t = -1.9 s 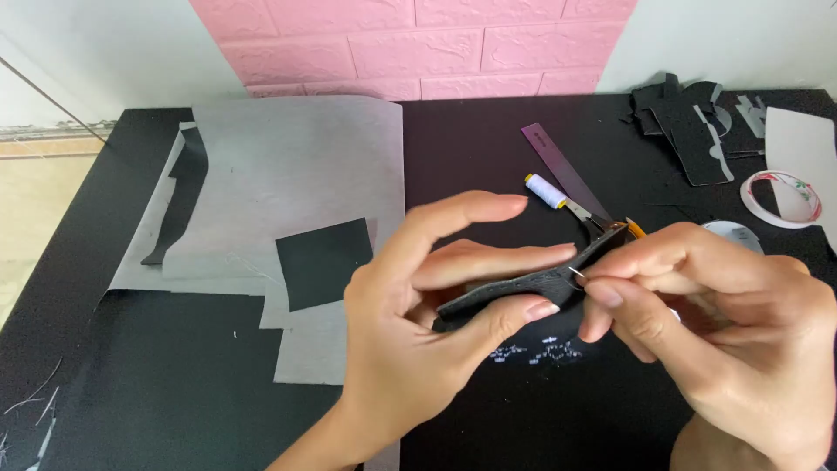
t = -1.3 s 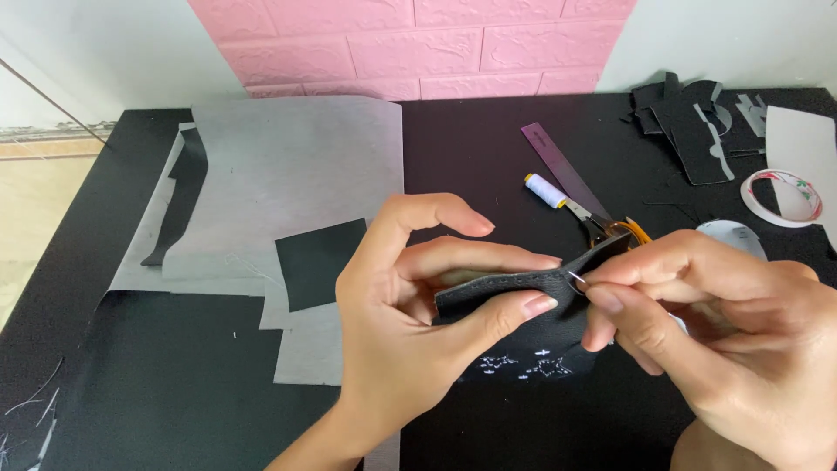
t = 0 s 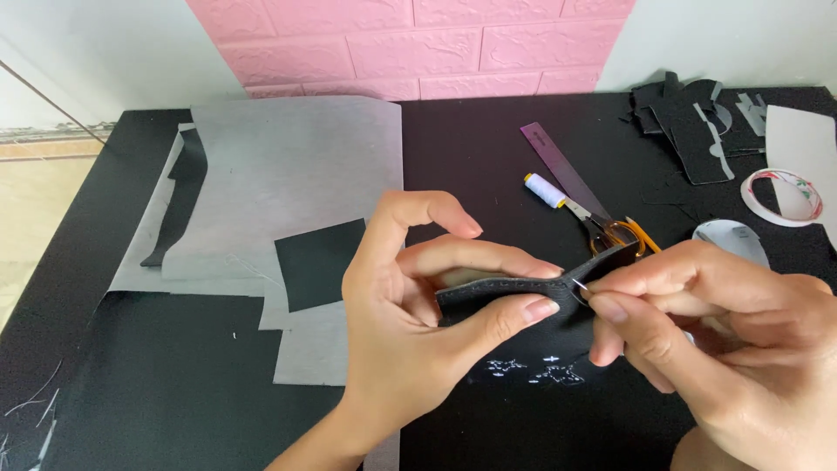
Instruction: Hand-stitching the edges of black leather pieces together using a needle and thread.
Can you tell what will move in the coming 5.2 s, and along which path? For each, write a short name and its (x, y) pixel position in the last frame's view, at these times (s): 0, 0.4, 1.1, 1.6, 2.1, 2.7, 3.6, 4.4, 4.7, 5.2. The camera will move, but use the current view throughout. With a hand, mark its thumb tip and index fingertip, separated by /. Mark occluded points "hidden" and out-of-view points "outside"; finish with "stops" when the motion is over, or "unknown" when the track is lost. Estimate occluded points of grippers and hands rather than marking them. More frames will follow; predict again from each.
black leather wallet with embroidered stars: (541, 335) (541, 338) (480, 272) (479, 290) (465, 286) (486, 303) (494, 304) (515, 279) (558, 287) (516, 326)
sewing needle with dark thread: (581, 285) (580, 286) hidden hidden hidden hidden hidden (567, 304) (575, 305) (581, 254)
left hand: (552, 300)/(472, 236) (548, 300)/(469, 238) (452, 369)/(463, 432) (480, 401)/(544, 357) (486, 455)/(541, 362) (535, 351)/(550, 376) (534, 367)/(553, 381) (452, 365)/(457, 418) (491, 314)/(485, 353) (537, 296)/(526, 265)
right hand: (609, 290)/(594, 295) (609, 290)/(595, 299) (588, 293)/(585, 324) (587, 318)/(585, 334) (575, 326)/(569, 339) (584, 352)/(573, 384) (605, 347)/(587, 379) (580, 317)/(590, 353) (582, 282)/(571, 278) (602, 195)/(559, 210)

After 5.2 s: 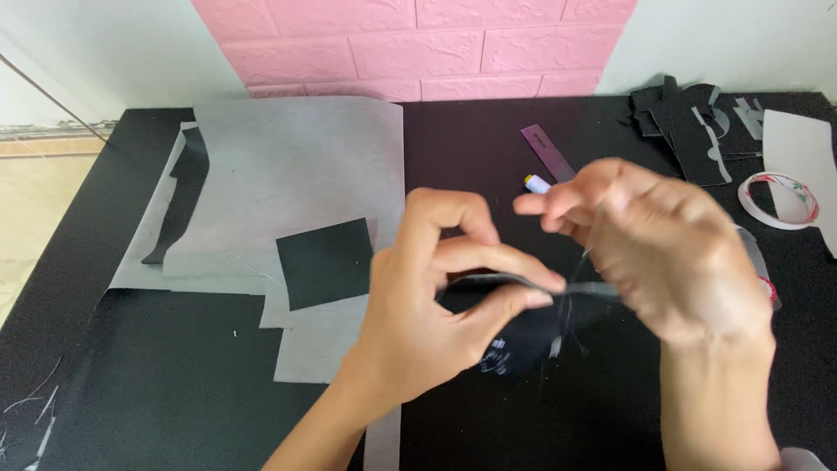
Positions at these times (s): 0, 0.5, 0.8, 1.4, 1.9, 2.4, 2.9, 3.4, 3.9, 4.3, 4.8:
black leather wallet with embroidered stars: (523, 322) (514, 305) (522, 320) (556, 331) (560, 243) (538, 270) (540, 267) (493, 234) (534, 263) (571, 313) (571, 322)
sewing needle with dark thread: (587, 251) hidden hidden hidden hidden hidden hidden hidden hidden (584, 279) (594, 286)
left hand: (544, 293)/(534, 261) (515, 261)/(444, 200) (536, 265)/(480, 211) (567, 281)/(501, 249) (561, 282)/(574, 209) (510, 234)/(532, 216) (522, 240)/(514, 202) (442, 193)/(442, 181) (492, 226)/(498, 207) (536, 281)/(539, 257) (548, 292)/(549, 269)
right hand: (609, 193)/(566, 208) outside/(821, 108) outside/(822, 151) (638, 277)/(631, 293) (633, 253)/(615, 263) (615, 244)/(602, 240) (610, 223)/(610, 225) unknown

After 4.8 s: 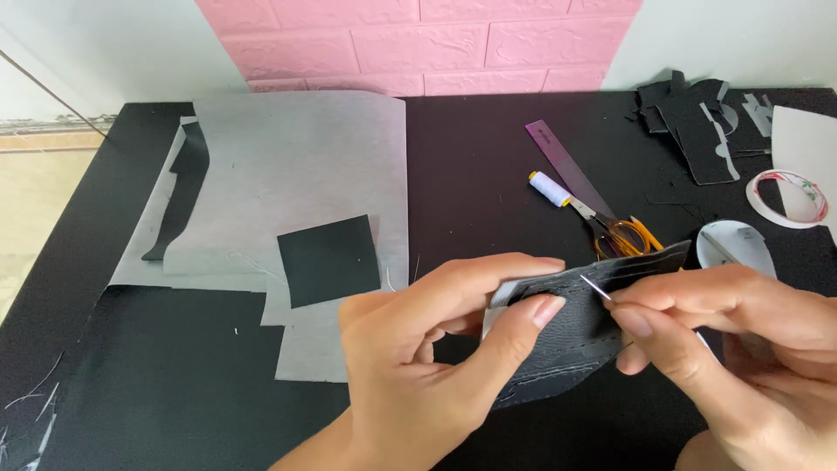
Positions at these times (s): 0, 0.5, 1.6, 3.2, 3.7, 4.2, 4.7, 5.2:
black leather wallet with embroidered stars: (573, 327) (573, 311) (553, 287) (557, 333) (574, 355) (569, 346) (576, 349) (559, 331)
left hand: (550, 296)/(551, 272) (552, 294)/(559, 276) (554, 383)/(585, 378) (550, 438)/(593, 434) (500, 440)/(569, 430) (574, 459)/(568, 424) (525, 399)/(556, 412) (524, 398)/(548, 411)
right hand: (626, 303)/(621, 300) (638, 291)/(622, 279) (609, 331)/(598, 341) (604, 405)/(603, 392) (601, 394)/(607, 391) (640, 343)/(621, 388) (647, 378)/(629, 425) (672, 370)/(626, 395)

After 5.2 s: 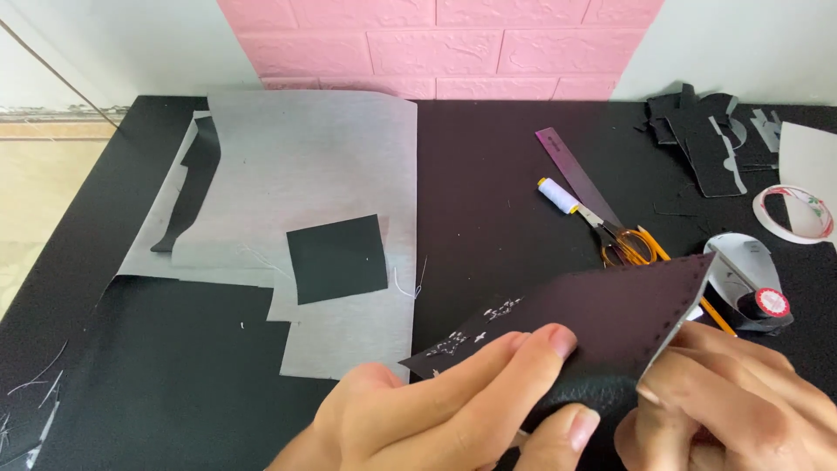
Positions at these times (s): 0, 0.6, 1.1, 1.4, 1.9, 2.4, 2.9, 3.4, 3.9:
black leather wallet with embroidered stars: (582, 334) (587, 334) (598, 334) (610, 319) (578, 275) (586, 294) (567, 317) (517, 278) (436, 253)
sewing needle with dark thread: hidden hidden hidden hidden (594, 293) (598, 276) (764, 118) (834, 99) hidden
left hand: (544, 398)/(571, 411) (549, 383)/(574, 401) (552, 403)/(598, 421) (591, 462)/(599, 380) (508, 305)/(474, 390) (538, 295)/(518, 333) (571, 280)/(492, 266) (512, 239)/(452, 226) (431, 203)/(399, 189)
right hand: (686, 377)/(640, 401) (687, 415)/(651, 422) (682, 386)/(631, 417) (666, 358)/(634, 397) (590, 306)/(579, 331) (618, 279)/(602, 270) (732, 160)/(734, 145) (812, 127)/(810, 121) unknown

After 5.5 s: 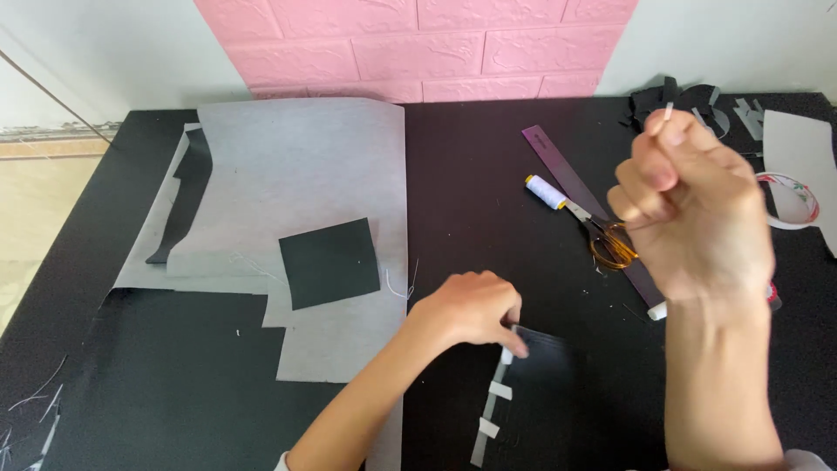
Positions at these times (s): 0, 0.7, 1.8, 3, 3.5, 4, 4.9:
black leather wallet with embroidered stars: (530, 399) (542, 302) (549, 276) (553, 312) (554, 297) (510, 270) (501, 278)
sewing needle with dark thread: (668, 114) hidden (584, 240) (590, 274) (592, 276) hidden hidden
left hand: (527, 348)/(512, 317) (540, 278)/(538, 279) (531, 244)/(531, 202) (547, 289)/(558, 266) (541, 273)/(568, 275) (550, 374)/(578, 342) (568, 342)/(576, 358)
right hand: (660, 131)/(658, 130) outside (597, 252)/(593, 252) (614, 282)/(618, 291) (616, 281)/(609, 290) (616, 315)/(618, 330) (646, 345)/(624, 346)

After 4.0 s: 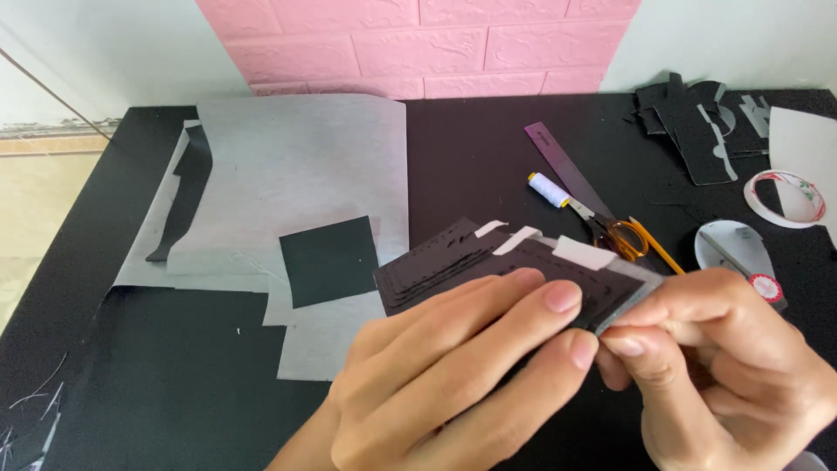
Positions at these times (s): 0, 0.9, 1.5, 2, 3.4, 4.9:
black leather wallet with embroidered stars: (510, 272) (501, 279) (507, 286) (502, 284) (499, 296) (496, 306)
left hand: (551, 380)/(579, 346) (569, 346)/(578, 362) (573, 358)/(582, 369) (576, 347)/(588, 355) (589, 363)/(578, 372) (582, 401)/(589, 390)
right hand: (619, 316)/(620, 332) (649, 348)/(627, 348) (661, 340)/(620, 353) (654, 333)/(630, 334) (616, 351)/(607, 340) (631, 373)/(616, 328)

